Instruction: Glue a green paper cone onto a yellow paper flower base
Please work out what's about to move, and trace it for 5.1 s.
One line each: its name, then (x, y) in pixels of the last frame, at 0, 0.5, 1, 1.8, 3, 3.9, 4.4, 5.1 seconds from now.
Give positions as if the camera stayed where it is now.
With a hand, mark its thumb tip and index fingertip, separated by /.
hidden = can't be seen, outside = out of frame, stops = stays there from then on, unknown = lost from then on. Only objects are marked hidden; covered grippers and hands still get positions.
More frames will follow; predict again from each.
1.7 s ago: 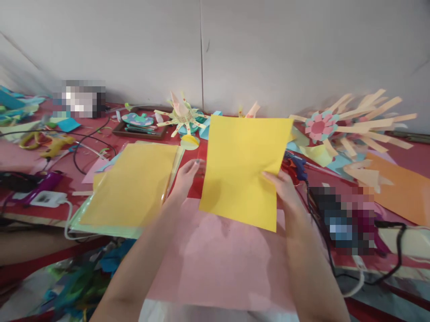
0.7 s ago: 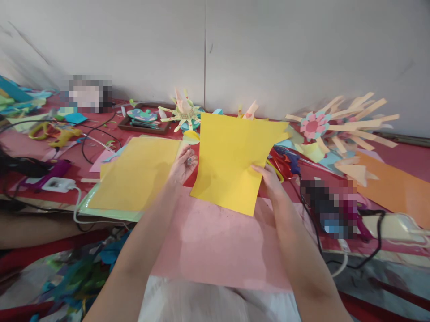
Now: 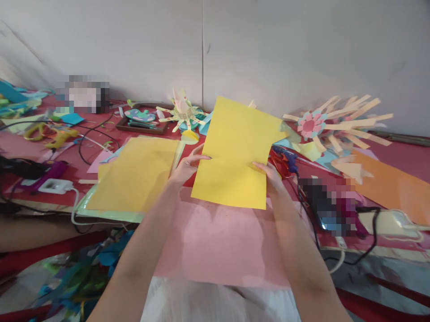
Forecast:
bright yellow paper sheet: (236, 155) (228, 166) (235, 168) (230, 159) (231, 166) (231, 170) (252, 165) (234, 173)
left hand: (207, 168)/(207, 159) (207, 168)/(206, 164) (209, 174)/(206, 170) unknown
right hand: (254, 163)/(251, 158) (252, 166)/(249, 162) (256, 164)/(258, 164) (253, 158)/(249, 154) (248, 160)/(247, 157) (252, 162)/(250, 158) (214, 154)/(207, 148) (218, 150)/(219, 155)

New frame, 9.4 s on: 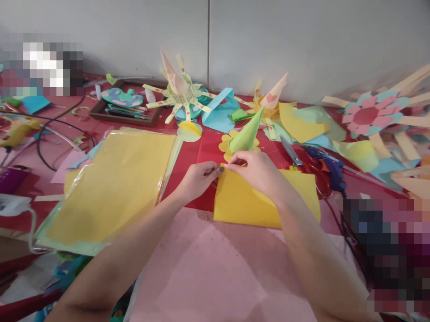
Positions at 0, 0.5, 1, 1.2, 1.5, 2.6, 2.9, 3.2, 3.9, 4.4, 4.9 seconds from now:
bright yellow paper sheet: (252, 201) (251, 199) (247, 194) (248, 189) (254, 191) (262, 242) (259, 250) (250, 253) (251, 253) (252, 255) (252, 259)
right hand: (226, 166)/(230, 171) (226, 162)/(229, 168) (233, 150)/(235, 156) (241, 144)/(243, 151) (254, 136)/(256, 144) (250, 172)/(252, 178) (242, 182)/(245, 187) (235, 185)/(237, 190) (233, 184)/(232, 187) stops

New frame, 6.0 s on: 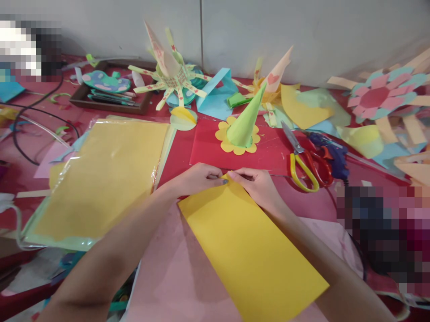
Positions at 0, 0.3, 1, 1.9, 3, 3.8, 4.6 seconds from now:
bright yellow paper sheet: (250, 250) (249, 249) (249, 248) (263, 229) (244, 212) (238, 202) (240, 190)
left hand: (226, 181)/(211, 184) (226, 181)/(212, 185) (225, 182)/(214, 187) (220, 179)/(215, 185) (222, 159)/(217, 164) (224, 161)/(218, 165) (218, 156)/(213, 160)
right hand: (229, 174)/(226, 179) (230, 173)/(226, 179) (229, 175)/(226, 179) (254, 159)/(250, 161) (265, 151)/(261, 154) (269, 149)/(265, 152) (280, 146)/(273, 150)

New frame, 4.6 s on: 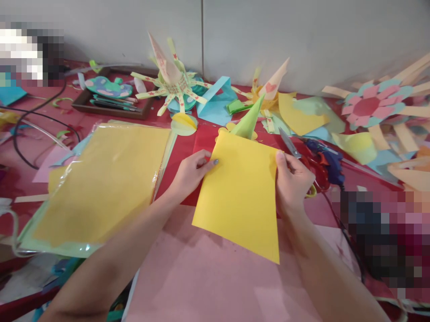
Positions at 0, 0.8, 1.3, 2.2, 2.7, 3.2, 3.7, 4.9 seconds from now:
bright yellow paper sheet: (241, 195) (241, 184) (253, 176) (276, 245) (248, 252) (252, 231) (262, 221) (264, 234)
left hand: (218, 162)/(213, 165) (222, 165)/(211, 170) (224, 170)/(215, 175) (200, 141)/(221, 176) (225, 190)/(215, 196) (224, 184)/(212, 192) (220, 170)/(195, 181) (222, 174)/(209, 189)
right hand: (279, 152)/(272, 156) (289, 150)/(281, 154) (306, 148)/(293, 148) (260, 161)/(255, 164) (229, 183)/(226, 188) (253, 167)/(249, 169) (265, 159)/(261, 160) (266, 157)/(261, 161)

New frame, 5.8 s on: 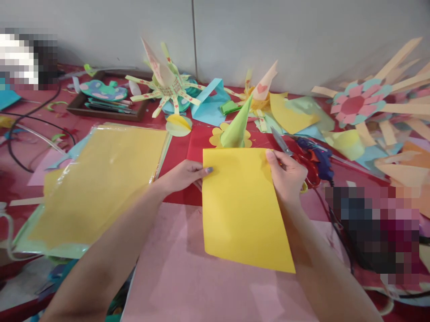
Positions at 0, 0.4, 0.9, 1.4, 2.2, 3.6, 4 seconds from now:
bright yellow paper sheet: (243, 207) (235, 197) (236, 187) (240, 192) (243, 185) (253, 175) (240, 234)
left hand: (218, 171)/(212, 181) (220, 176)/(219, 184) (220, 173)/(222, 175) (218, 193)/(219, 191) (218, 196)/(212, 200) (214, 201)/(207, 201) (207, 157)/(221, 183)
right hand: (268, 151)/(263, 153) (271, 150)/(266, 153) (278, 150)/(271, 153) (280, 148)/(272, 151) (287, 147)/(280, 149) (305, 144)/(294, 145) (243, 166)/(240, 169)

